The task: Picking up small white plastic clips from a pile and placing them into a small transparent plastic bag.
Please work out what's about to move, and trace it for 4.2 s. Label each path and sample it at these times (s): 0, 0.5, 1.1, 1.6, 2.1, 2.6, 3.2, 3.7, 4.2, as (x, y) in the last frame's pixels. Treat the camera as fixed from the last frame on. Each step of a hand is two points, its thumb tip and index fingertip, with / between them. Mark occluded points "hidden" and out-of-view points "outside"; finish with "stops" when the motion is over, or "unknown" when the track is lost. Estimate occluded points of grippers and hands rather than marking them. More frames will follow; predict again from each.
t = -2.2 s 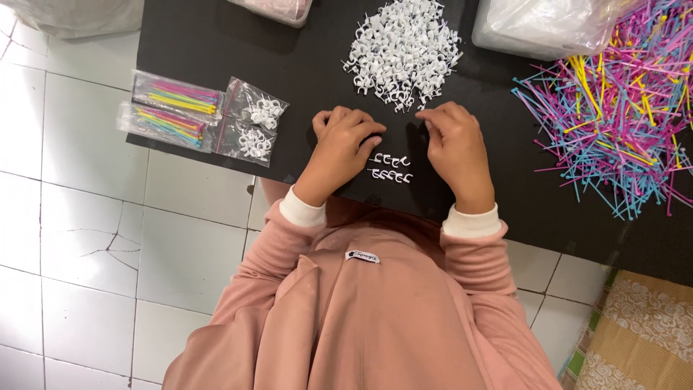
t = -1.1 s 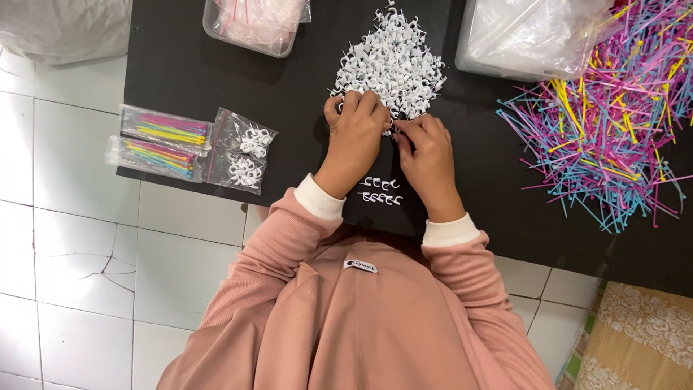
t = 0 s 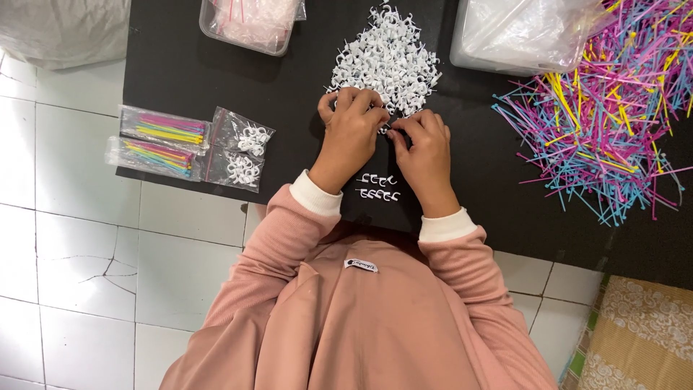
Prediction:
small white plastic clip: (384, 130) (385, 128) (391, 120) (401, 114) (420, 123) (410, 184) (407, 185) (407, 186) (401, 182)
left hand: (383, 119)/(383, 121) (382, 121)/(382, 122) (388, 120)/(392, 107) (405, 119)/(408, 107) (422, 130)/(426, 126) (394, 173)/(400, 170) (374, 188)/(384, 184) (387, 193)/(388, 182) (393, 196)/(392, 181)
right hand: (391, 133)/(393, 128) (393, 128)/(395, 126) (396, 117)/(400, 123) (404, 127)/(407, 113) (419, 129)/(425, 125) (418, 182)/(417, 182) (414, 188)/(411, 184) (413, 190)/(407, 184) (408, 193)/(405, 184)

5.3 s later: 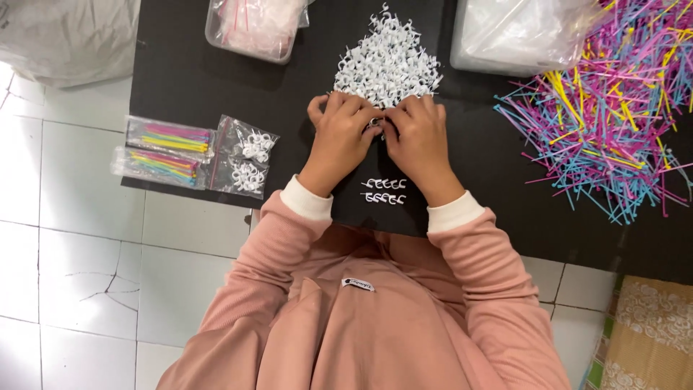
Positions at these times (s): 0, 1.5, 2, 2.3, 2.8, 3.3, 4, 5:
small white plastic clip: (375, 121) (358, 180) (360, 176) (361, 166) stops
small white plastic clip: hidden hidden hidden hidden hidden hidden (382, 119) (366, 152)
left hand: (379, 130)/(380, 117) (358, 178)/(353, 178) (358, 173)/(355, 173) (354, 158)/(353, 151) (361, 119)/(366, 112) (370, 119)/(368, 112) (368, 109)/(367, 111) (367, 148)/(371, 147)
right hand: (382, 124)/(387, 117) (364, 178)/(364, 176) (365, 173)/(366, 172) (377, 142)/(372, 139) (394, 127)/(385, 123) (393, 134)/(382, 122) (384, 133)/(382, 125) (371, 153)/(366, 152)

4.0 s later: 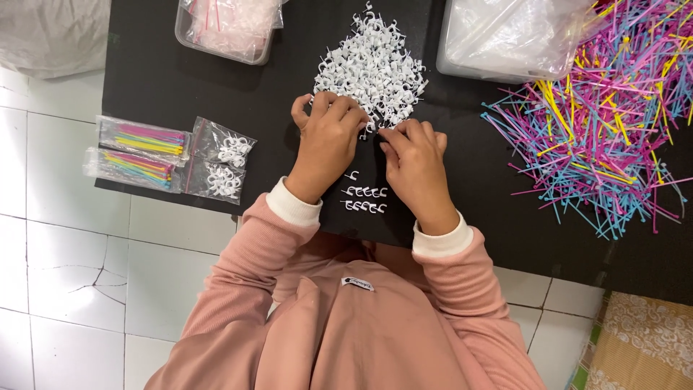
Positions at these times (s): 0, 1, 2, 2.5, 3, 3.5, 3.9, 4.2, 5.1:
small white plastic clip: (379, 132) (363, 170) (370, 190) (370, 188) (367, 182) stops
small white plastic clip: hidden hidden hidden hidden hidden (363, 126) (366, 128) (373, 131) (369, 142)
left hand: (364, 118)/(363, 121) (363, 166)/(367, 165) (358, 188)/(356, 184) (357, 188)/(355, 185) (352, 150)/(353, 143) (358, 124)/(358, 117) (365, 127)/(367, 123) (369, 135)/(372, 129) (368, 136)/(374, 127)
right hand: (381, 144)/(378, 135) (367, 168)/(361, 168) (372, 188)/(374, 187) (371, 188)/(372, 185) (372, 147)/(373, 147) (367, 131)/(363, 122) (371, 130)/(368, 122) (378, 133)/(382, 128) (367, 147)/(373, 135)

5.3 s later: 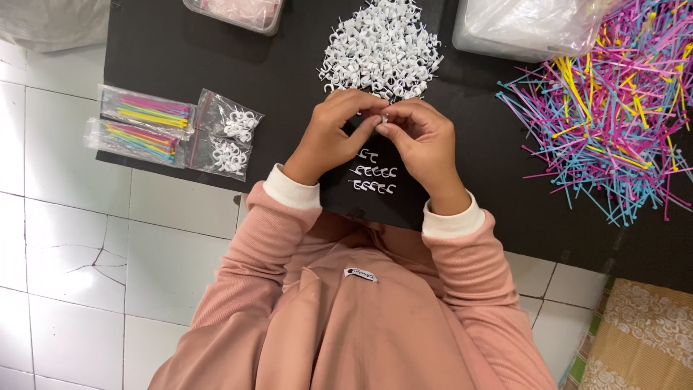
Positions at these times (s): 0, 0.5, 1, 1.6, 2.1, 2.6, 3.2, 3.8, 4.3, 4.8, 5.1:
small white plastic clip: (383, 118) (388, 156) (380, 164) (387, 163) stops
small white plastic clip: hidden hidden hidden hidden (412, 113) (411, 108) (416, 103) (402, 163) stops
left hand: (380, 114)/(387, 103) (363, 152)/(366, 143) (368, 164)/(367, 156) (367, 155)/(368, 146) (402, 120)/(408, 111) (404, 98)/(403, 102) (409, 103)/(409, 101) (379, 161)/(381, 152) (370, 155)/(372, 153) (369, 157)/(372, 154) (355, 146)/(355, 135)
right hand: (376, 124)/(381, 112) (392, 153)/(387, 152) (385, 165)/(382, 162) (398, 141)/(389, 137) (425, 118)/(423, 114) (411, 117)/(413, 106) (414, 108)/(414, 102) (408, 161)/(406, 161) (402, 168)/(403, 166) (401, 162)/(403, 162) (401, 142)/(395, 138)

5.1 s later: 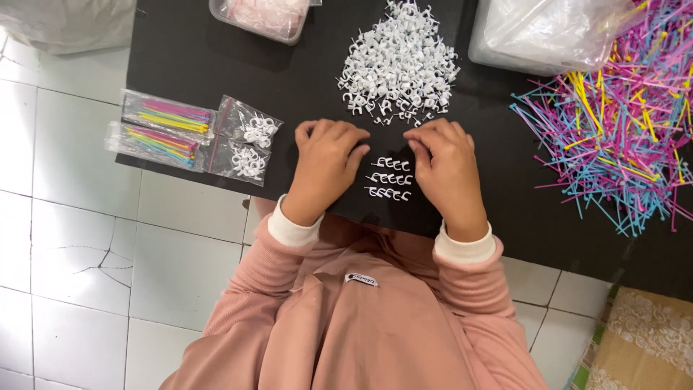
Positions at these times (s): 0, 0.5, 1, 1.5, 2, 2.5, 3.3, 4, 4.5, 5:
small white plastic clip: hidden hidden hidden (372, 102) (410, 176) (424, 171) (416, 167) (412, 168) (400, 196) (400, 196)
left hand: (366, 146)/(366, 136) (356, 107)/(356, 97) (359, 99)/(357, 103) (363, 107)/(368, 98) (406, 177)/(403, 175) (379, 150)/(382, 148) (377, 147)/(378, 146) (377, 140)/(375, 138) (355, 90)/(353, 83) outside
right hand: (410, 144)/(405, 140) (376, 113)/(362, 106) (355, 112)/(364, 101) (371, 102)/(374, 104) (413, 165)/(406, 166) (426, 160)/(420, 162) (421, 156)/(414, 157) (420, 148)/(415, 147) (414, 118)/(407, 119) outside

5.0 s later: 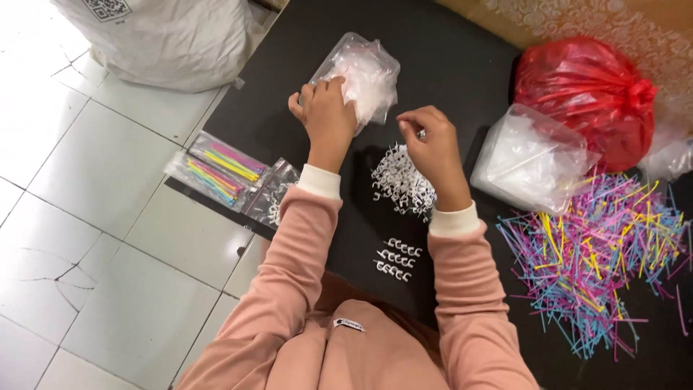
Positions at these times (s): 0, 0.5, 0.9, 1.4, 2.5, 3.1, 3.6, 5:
small transparent zip bag: hidden (356, 99) (409, 140) (420, 150) (413, 249) (424, 265) (419, 258) (387, 243)
left hand: (350, 103)/(342, 83) (372, 100)/(369, 86) (409, 136)/(410, 128) (417, 166)/(415, 114) (407, 285)/(415, 219) (428, 306)/(433, 236) (436, 288)/(433, 232) (406, 260)/(392, 222)
right hand: (402, 123)/(397, 121) (388, 117)/(395, 91) (397, 164)/(400, 104) (401, 172)/(411, 134) (409, 268)/(420, 229) (412, 271)/(425, 250) (405, 252)/(419, 236) (388, 267)/(423, 226)

